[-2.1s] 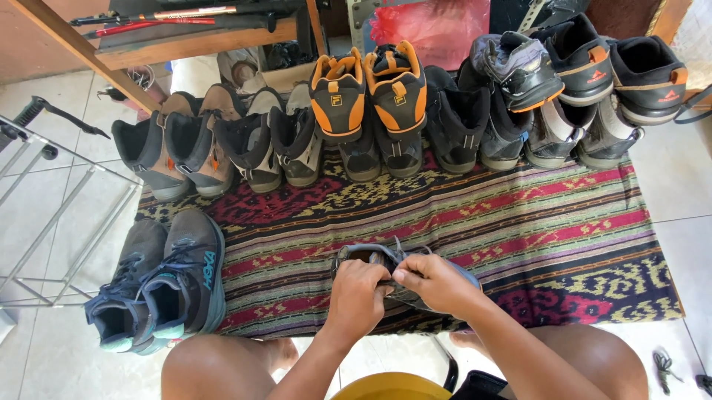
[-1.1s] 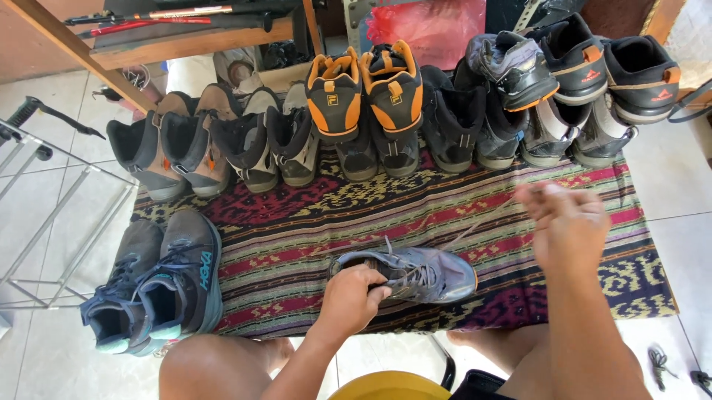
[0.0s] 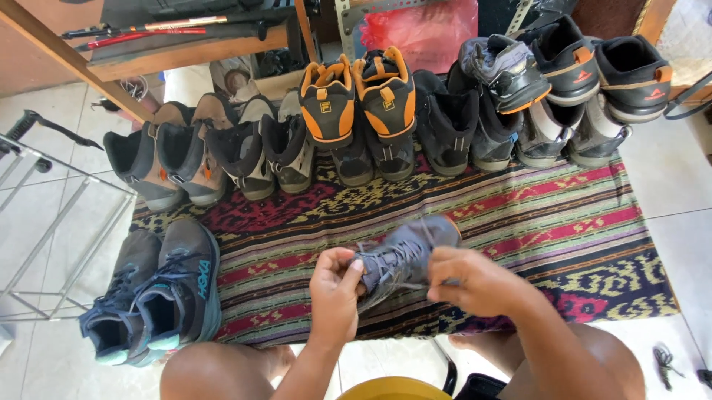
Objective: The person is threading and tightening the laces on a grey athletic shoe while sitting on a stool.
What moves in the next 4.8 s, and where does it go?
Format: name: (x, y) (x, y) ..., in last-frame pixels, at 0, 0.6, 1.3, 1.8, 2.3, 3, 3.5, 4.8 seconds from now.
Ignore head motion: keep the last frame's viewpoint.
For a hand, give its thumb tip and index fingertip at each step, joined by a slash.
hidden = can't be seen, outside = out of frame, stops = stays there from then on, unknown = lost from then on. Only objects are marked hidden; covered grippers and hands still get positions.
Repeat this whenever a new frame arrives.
grey athletic shoe with laces: (398, 259) (377, 262) (392, 287) (392, 291) (389, 289) stops
left hand: (358, 262)/(353, 258) (360, 285)/(359, 264) (380, 264)/(385, 260) (384, 271)/(384, 266) (380, 273)/(377, 273) (378, 269)/(375, 272) (381, 263)/(378, 270) (382, 301)/(372, 281)
right hand: (432, 296)/(439, 300) (399, 267)/(402, 271) (392, 257)/(391, 259) (397, 264)/(402, 265) (388, 262)/(386, 263) (390, 256)/(387, 258) (390, 264)/(376, 241) (405, 264)/(392, 256)

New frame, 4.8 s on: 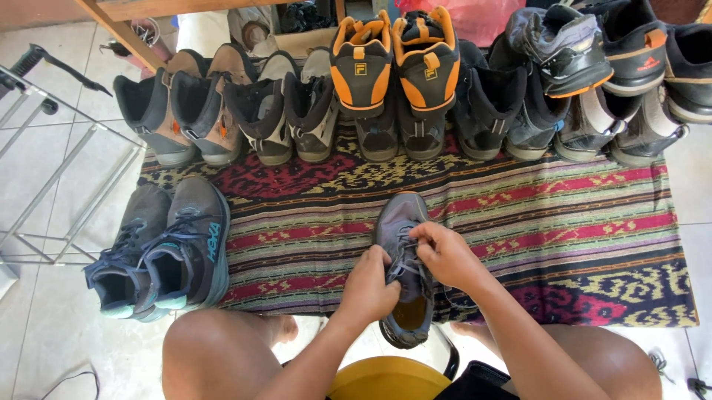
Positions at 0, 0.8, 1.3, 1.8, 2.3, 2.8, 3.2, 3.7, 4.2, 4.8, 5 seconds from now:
left hand: (397, 284)/(388, 263) (393, 271)/(390, 255) (386, 265)/(389, 254) (399, 245)/(403, 236) (392, 262)/(398, 231) (397, 266)/(399, 247) (390, 270)/(390, 255) (384, 266)/(388, 254) (397, 266)/(400, 252) (382, 251)/(394, 258) (388, 250)/(388, 258)
right hand: (425, 248)/(411, 239) (412, 247)/(413, 251) (420, 243)/(418, 259) (418, 244)/(421, 259) (415, 251)/(415, 248) (411, 268)/(410, 263) (426, 273)/(436, 280) (440, 281)/(453, 286) (439, 280)/(452, 283) (439, 284)/(452, 286) (437, 286)/(447, 287)

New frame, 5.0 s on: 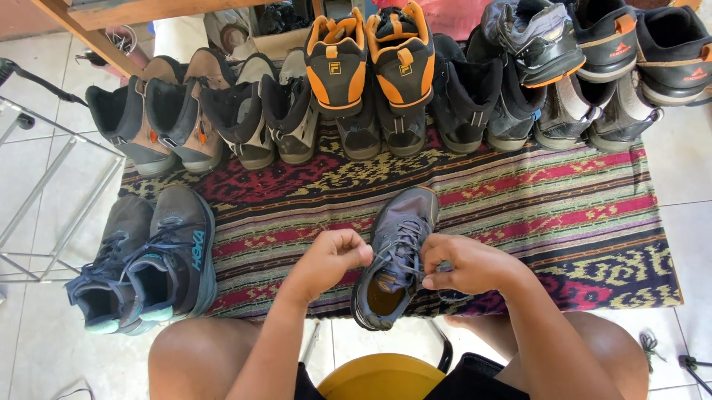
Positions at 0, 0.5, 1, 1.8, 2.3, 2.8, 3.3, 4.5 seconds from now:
left hand: (372, 248)/(372, 257) (364, 248)/(367, 235) (385, 247)/(385, 253) (367, 231)/(370, 244) (366, 242)/(368, 239) (360, 252)/(364, 227) (347, 254)/(356, 233) (369, 247)/(377, 232)
right hand: (423, 281)/(433, 282) (419, 273)/(430, 280) (422, 277)/(431, 280) (430, 265)/(439, 276) (430, 248)/(427, 255) (426, 272)/(408, 217) (451, 269)/(435, 240) (387, 262)/(398, 266)

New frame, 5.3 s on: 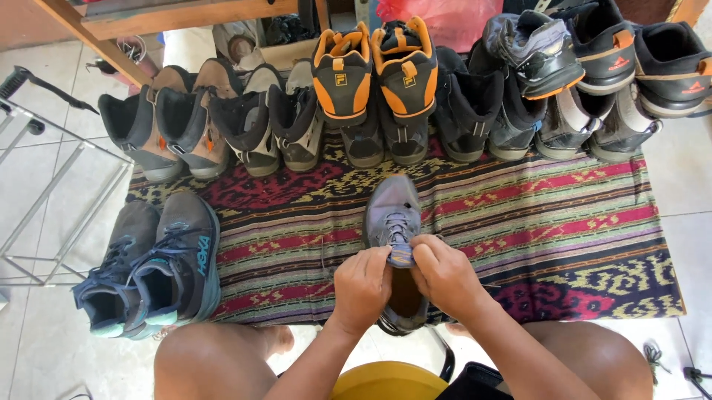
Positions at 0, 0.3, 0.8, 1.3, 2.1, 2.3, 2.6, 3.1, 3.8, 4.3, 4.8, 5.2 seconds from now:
left hand: (392, 257)/(392, 248) (389, 257)/(386, 253) (386, 272)/(388, 258) (386, 278)/(396, 265) (389, 251)/(393, 235) (418, 267)/(416, 258) (405, 245)/(409, 252) (393, 224)/(397, 236) (382, 251)/(397, 245) (401, 249)/(408, 255) (395, 245)/(399, 237) (392, 252)/(398, 252)
right hand: (412, 258)/(418, 263) (414, 255)/(415, 264) (409, 262)/(408, 262) (419, 280)/(426, 279) (427, 246)/(429, 247) (411, 243)/(403, 230) (402, 247)/(408, 218) (382, 285)/(384, 289) (425, 255)/(406, 235) (408, 246)/(406, 244) (410, 258)/(413, 254) (411, 252)/(412, 248)

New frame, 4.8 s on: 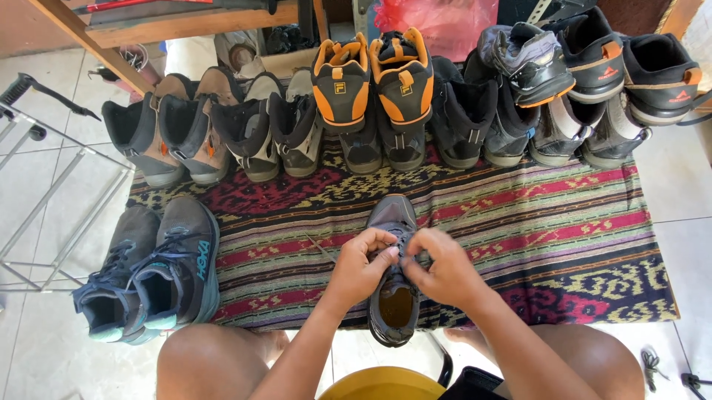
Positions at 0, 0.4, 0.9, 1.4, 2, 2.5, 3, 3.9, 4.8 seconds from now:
left hand: (394, 249)/(397, 241) (390, 256)/(396, 255) (389, 248)/(392, 260) (389, 248)/(393, 261) (392, 252)/(395, 260) (376, 248)/(376, 267) (383, 243)/(385, 257) (406, 251)/(409, 266) (398, 256)/(405, 247)
right hand: (409, 261)/(412, 257) (410, 256)/(410, 251) (433, 228)/(424, 233) (409, 267)/(411, 257) (426, 251)/(436, 267) (445, 269)/(450, 282) (447, 267)/(448, 287) (414, 262)/(418, 259) (405, 263)/(409, 265)

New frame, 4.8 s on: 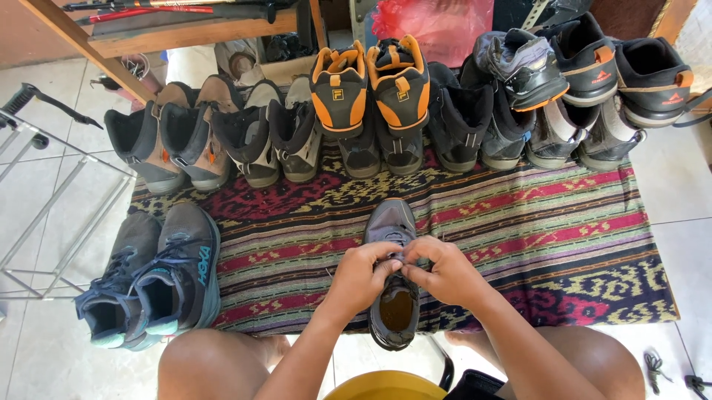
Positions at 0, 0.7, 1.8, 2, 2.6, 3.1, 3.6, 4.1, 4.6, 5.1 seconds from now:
left hand: (397, 257)/(404, 248) (401, 262)/(407, 268) (369, 262)/(369, 272) (386, 242)/(383, 253) (380, 235)/(378, 255) (416, 266)/(399, 242) (402, 249)/(400, 253) (393, 245)/(391, 254) (407, 269)/(403, 265) (396, 256)/(397, 251)
right hand: (404, 265)/(408, 267) (404, 271)/(412, 269) (443, 269)/(439, 274) (438, 242)/(430, 236) (428, 232)/(426, 229) (435, 228)/(430, 222) (419, 242)/(416, 238) (378, 287)/(376, 281) (435, 228)/(429, 227) (394, 272)/(396, 262)

